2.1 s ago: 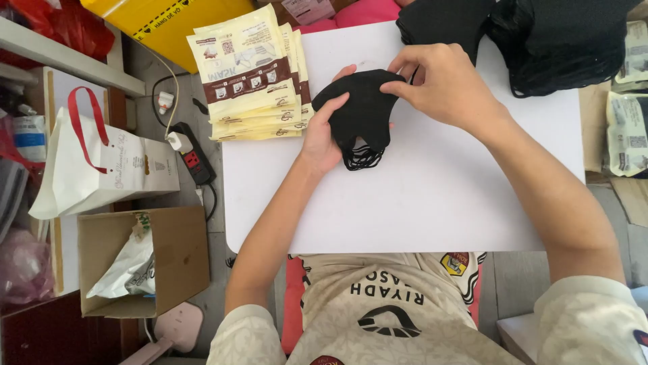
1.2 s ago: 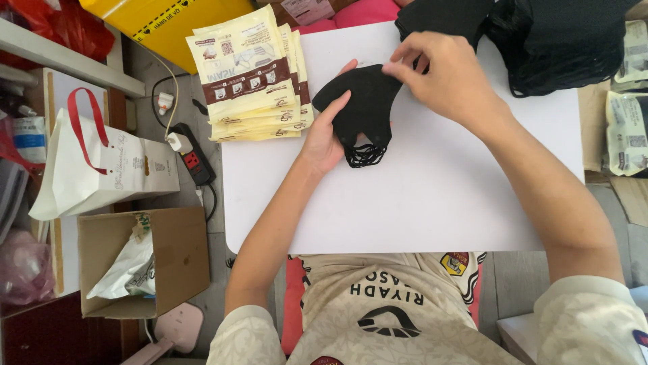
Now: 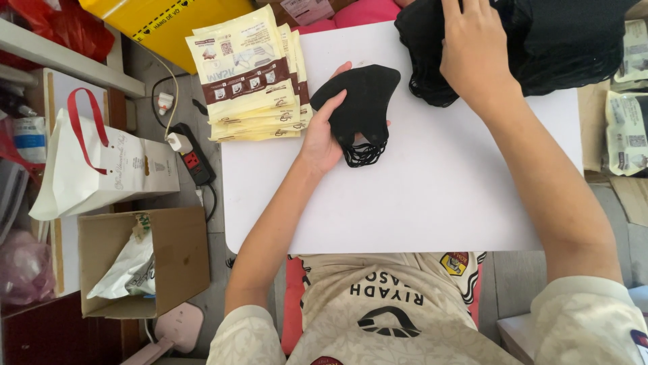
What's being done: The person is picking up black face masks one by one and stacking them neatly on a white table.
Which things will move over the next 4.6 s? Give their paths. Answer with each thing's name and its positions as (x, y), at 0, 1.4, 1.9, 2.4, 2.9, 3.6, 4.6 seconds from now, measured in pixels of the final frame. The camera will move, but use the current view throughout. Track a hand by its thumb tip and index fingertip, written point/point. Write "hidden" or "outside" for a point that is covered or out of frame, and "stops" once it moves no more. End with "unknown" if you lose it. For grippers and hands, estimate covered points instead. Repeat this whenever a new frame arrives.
stack of black face masks: (359, 104) (357, 104) (353, 92) (359, 112) stops
black face mask: (427, 28) (438, 35) (359, 141) (359, 110) (360, 110) (356, 111) hidden
left hand: (348, 91)/(349, 65) (343, 90)/(347, 66) (346, 93)/(353, 68) (321, 80)/(359, 72) (342, 88)/(356, 72) (341, 90)/(352, 75) (351, 93)/(354, 61)
right hand: (454, 41)/outside outside/(513, 20) (370, 120)/(369, 120) (378, 88)/(389, 77) (373, 87)/(387, 73) (369, 87)/(384, 72) (374, 83)/(385, 79)

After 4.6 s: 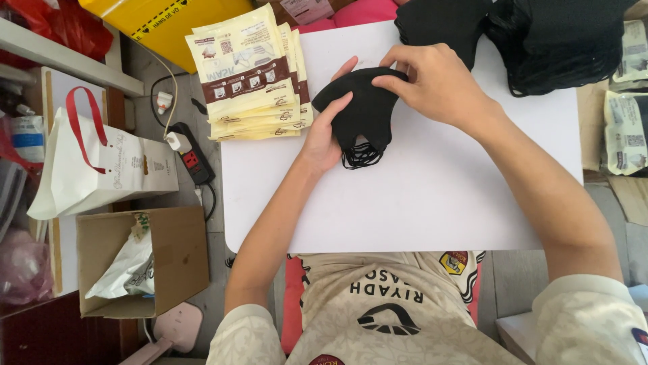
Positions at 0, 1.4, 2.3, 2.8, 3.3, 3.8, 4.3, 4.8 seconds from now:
stack of black face masks: (360, 107) (359, 103) (358, 103) (357, 102) (356, 102) (352, 92) (357, 111) (358, 110)
black face mask: (440, 22) (440, 22) (430, 29) (437, 25) (445, 20) (358, 121) (358, 108) (359, 107)
left hand: (352, 92)/(355, 60) (348, 89)/(353, 62) (346, 88)/(348, 60) (342, 86)/(344, 66) (340, 86)/(344, 65) (336, 86)/(350, 68) (301, 78)/(355, 69) (340, 87)/(352, 71)
right hand: (375, 82)/(385, 77) (451, 38)/outside (448, 34)/(452, 19) unknown

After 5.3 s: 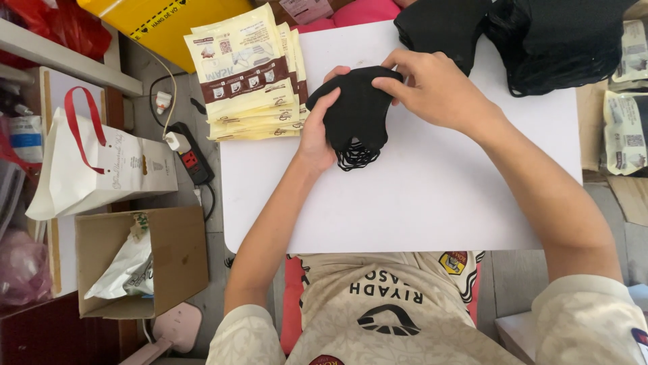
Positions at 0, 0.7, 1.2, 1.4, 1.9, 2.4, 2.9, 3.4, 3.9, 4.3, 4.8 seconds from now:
black face mask: hidden hidden hidden (429, 27) (429, 27) (429, 27) (429, 27) (426, 30) (427, 29) (438, 35) (429, 66)
left hand: (340, 89)/(347, 73) (345, 89)/(349, 60) (348, 89)/(349, 61) (349, 90)/(351, 64) (348, 90)/(350, 69) (348, 90)/(349, 68) (348, 90)/(351, 69) (348, 90)/(350, 69) (348, 90)/(350, 68) (349, 89)/(348, 66) (343, 86)/(346, 74)
right hand: (376, 82)/(384, 85) (378, 80)/(394, 82) (377, 80)/(392, 82) (382, 70)/(393, 79) (464, 32)/outside (468, 43)/outside (469, 43)/outside (449, 38)/(445, 24) (444, 49)/(447, 37) (463, 20)/(460, 10) (458, 43)/(468, 32)

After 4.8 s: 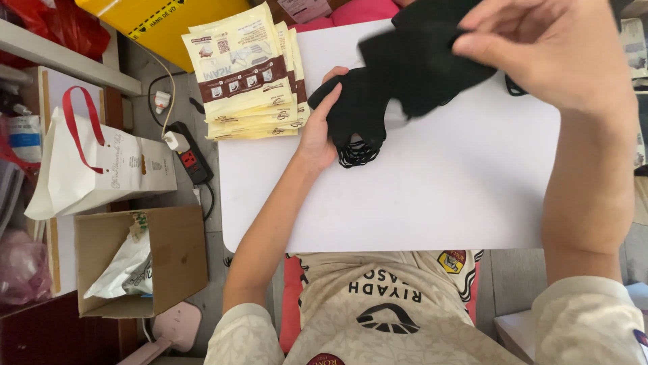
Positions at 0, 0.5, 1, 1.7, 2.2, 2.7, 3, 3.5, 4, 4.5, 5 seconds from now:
stack of black face masks: (355, 108) (353, 94) (356, 112) (358, 113) (358, 112) (360, 112) (357, 104) (359, 96) (371, 99) (373, 107) (375, 105)
black face mask: (425, 66) (359, 125) (357, 115) (359, 114) (358, 111) (359, 111) hidden hidden hidden hidden hidden
left hand: (342, 86)/(345, 73) (335, 83)/(353, 76) (309, 80)/(356, 76) (345, 91)/(356, 78) (337, 84)/(351, 78) (345, 89)/(352, 79) (338, 85)/(343, 57) (338, 85)/(340, 55) (368, 105)/(361, 94) (370, 107)/(368, 93) (371, 107)/(367, 95)
right hand: (456, 43)/(467, 31) (370, 104)/(377, 102) (375, 94)/(383, 89) (371, 92)/(383, 87) (371, 88)/(381, 68) (370, 85)/(382, 74) (369, 82)/(385, 79) (371, 82)/(383, 84) (366, 103)/(384, 89) (374, 119)/(378, 88) (382, 110)/(384, 100)

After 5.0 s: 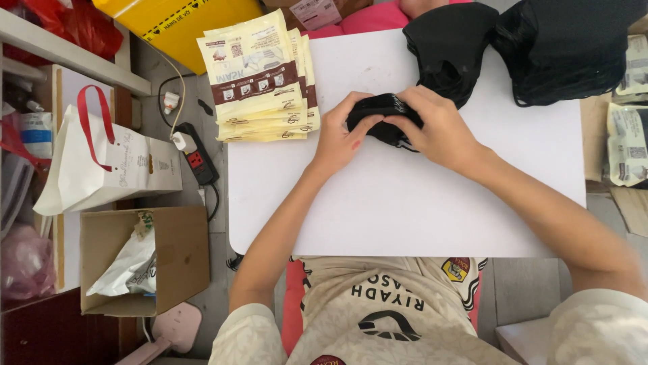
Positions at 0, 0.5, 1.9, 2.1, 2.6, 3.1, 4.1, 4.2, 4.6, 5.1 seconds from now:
stack of black face masks: (384, 113) (396, 107) (400, 133) (400, 132) (402, 131) (401, 132) (401, 131) (398, 128) (384, 117) (386, 117)
left hand: (379, 115)/(376, 102) (390, 159)/(387, 93) (407, 150)/(412, 133) (404, 145)/(411, 131) (401, 140)/(408, 130) (405, 146)/(412, 128) (389, 151)/(406, 123) (385, 142)/(402, 120) (385, 126)/(392, 107) (389, 128)/(391, 113)
right hand: (390, 118)/(393, 108) (404, 111)/(403, 101) (406, 136)/(406, 121) (409, 136)/(408, 121) (408, 134)/(408, 119) (408, 135)/(409, 121) (404, 130)/(404, 121) (401, 128)/(401, 119) (386, 117)/(383, 105) (389, 117)/(388, 108)

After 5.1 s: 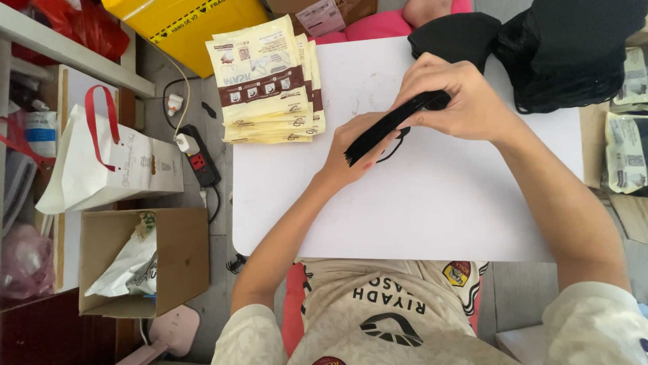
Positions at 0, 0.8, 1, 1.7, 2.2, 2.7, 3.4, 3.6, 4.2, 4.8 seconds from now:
stack of black face masks: (391, 123) (392, 124) (380, 122) (369, 114) (361, 111) (355, 108) stops
left hand: (393, 134)/(396, 119) (373, 135)/(391, 115) (366, 131)/(382, 105) (372, 117)/(368, 92) (372, 112)/(364, 90) (363, 110)/(356, 96) (371, 108)/(361, 99) (368, 107)/(360, 99) (359, 105)/(358, 97) (360, 105)/(358, 95)
right hand: (394, 123)/(394, 114) (395, 126)/(391, 113) (387, 126)/(398, 73) (372, 131)/(379, 130) (376, 126)/(386, 125) (378, 120)/(374, 112) (377, 129)/(375, 128) (377, 131)/(375, 130) stops

